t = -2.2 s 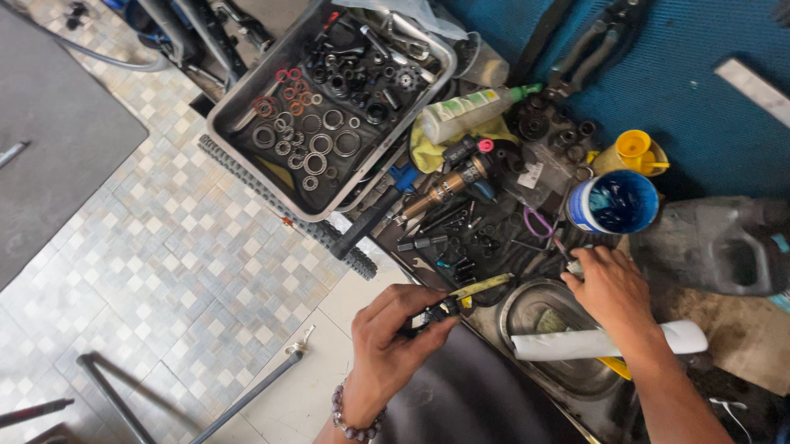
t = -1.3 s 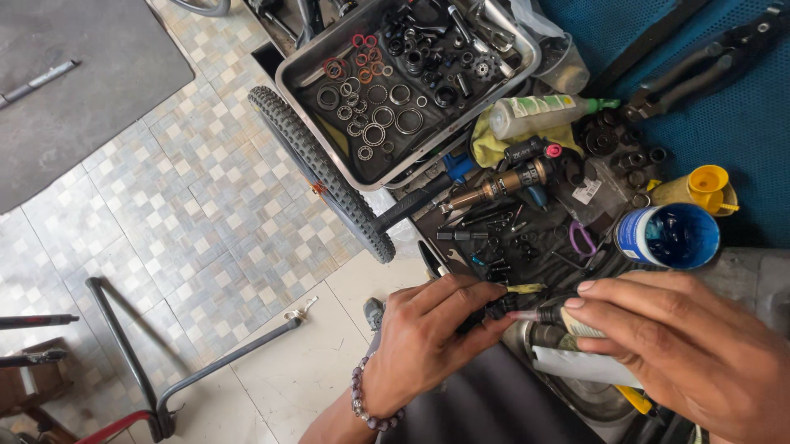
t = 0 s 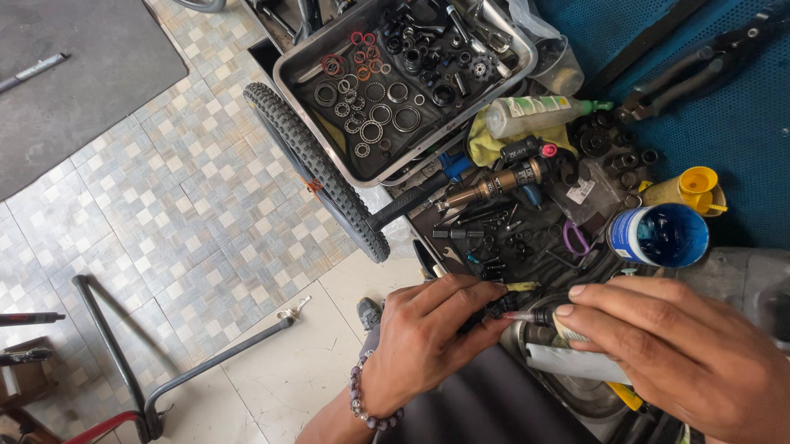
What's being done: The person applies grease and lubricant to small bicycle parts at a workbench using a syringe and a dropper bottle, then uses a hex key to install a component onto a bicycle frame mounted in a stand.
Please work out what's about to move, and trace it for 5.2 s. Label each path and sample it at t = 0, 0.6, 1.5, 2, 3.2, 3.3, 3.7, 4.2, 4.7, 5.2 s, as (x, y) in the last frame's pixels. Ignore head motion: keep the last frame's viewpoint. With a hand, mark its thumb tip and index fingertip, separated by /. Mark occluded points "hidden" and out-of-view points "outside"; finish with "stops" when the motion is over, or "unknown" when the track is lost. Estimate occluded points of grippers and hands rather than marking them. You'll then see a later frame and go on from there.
black bicycle linkage part: (489, 311) (494, 315) (495, 315) (497, 316) (505, 313) (504, 313) (505, 310) (505, 309) (498, 310) (506, 319)
small dropper bottle with cream label and pink tip: (573, 319) (605, 327) (595, 326) (597, 324) (586, 323) (586, 322) (582, 321) (581, 318) (637, 288) (639, 299)
left hand: (507, 326)/(497, 290) (512, 326)/(499, 293) (512, 325)/(501, 292) (513, 329)/(501, 294) (519, 325)/(506, 294) (519, 327)/(505, 294) (519, 326)/(506, 293) (518, 324)/(505, 291) (519, 324)/(504, 291) (530, 337)/(516, 300)
right hand: (609, 378)/(589, 318) (618, 354)/(607, 311) (622, 366)/(612, 333) (633, 367)/(615, 322) (616, 361)/(580, 301) (619, 358)/(582, 300) (611, 362)/(579, 308) (633, 365)/(583, 306) (650, 313)/(640, 255) (664, 326)/(658, 255)

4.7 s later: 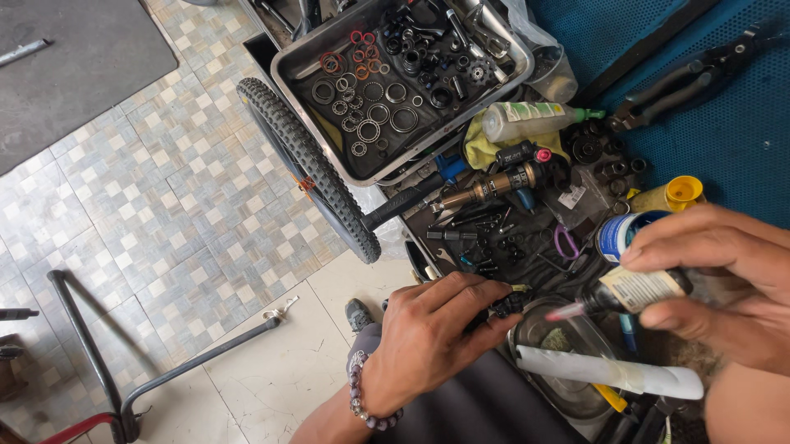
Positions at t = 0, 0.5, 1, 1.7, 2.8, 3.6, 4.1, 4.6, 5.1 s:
black bicycle linkage part: (496, 310) (504, 319) (504, 322) (506, 322) (508, 324) (415, 270) (363, 339) outside outside
small dropper bottle with cream label and pink tip: (632, 290) (635, 300) (591, 322) (607, 333) (595, 331) hidden hidden hidden hidden
left hand: (516, 324)/(503, 291) (527, 337)/(514, 300) (523, 340)/(515, 300) (527, 343)/(515, 302) (527, 343)/(519, 306) (389, 235)/(397, 237) (325, 307)/(340, 293) outside outside
right hand: (643, 315)/(636, 258) (659, 326)/(654, 258) (595, 344)/(608, 286) (599, 344)/(629, 305) (586, 346)/(622, 307) (518, 211)/(518, 181) (364, 298)/(342, 275) outside (330, 370)/(315, 319)

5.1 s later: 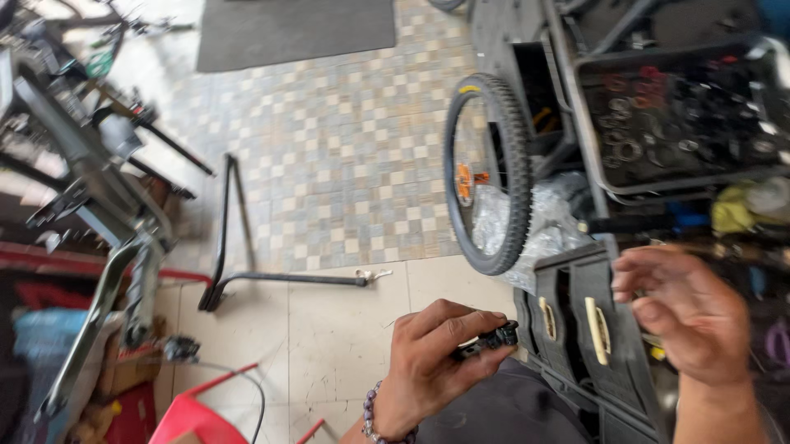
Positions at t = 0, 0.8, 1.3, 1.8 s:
black bicycle linkage part: (486, 342) (768, 321) outside outside
left hand: (510, 353)/(499, 315) (781, 337)/(789, 310) outside outside
right hand: (640, 303)/(634, 257) outside outside outside

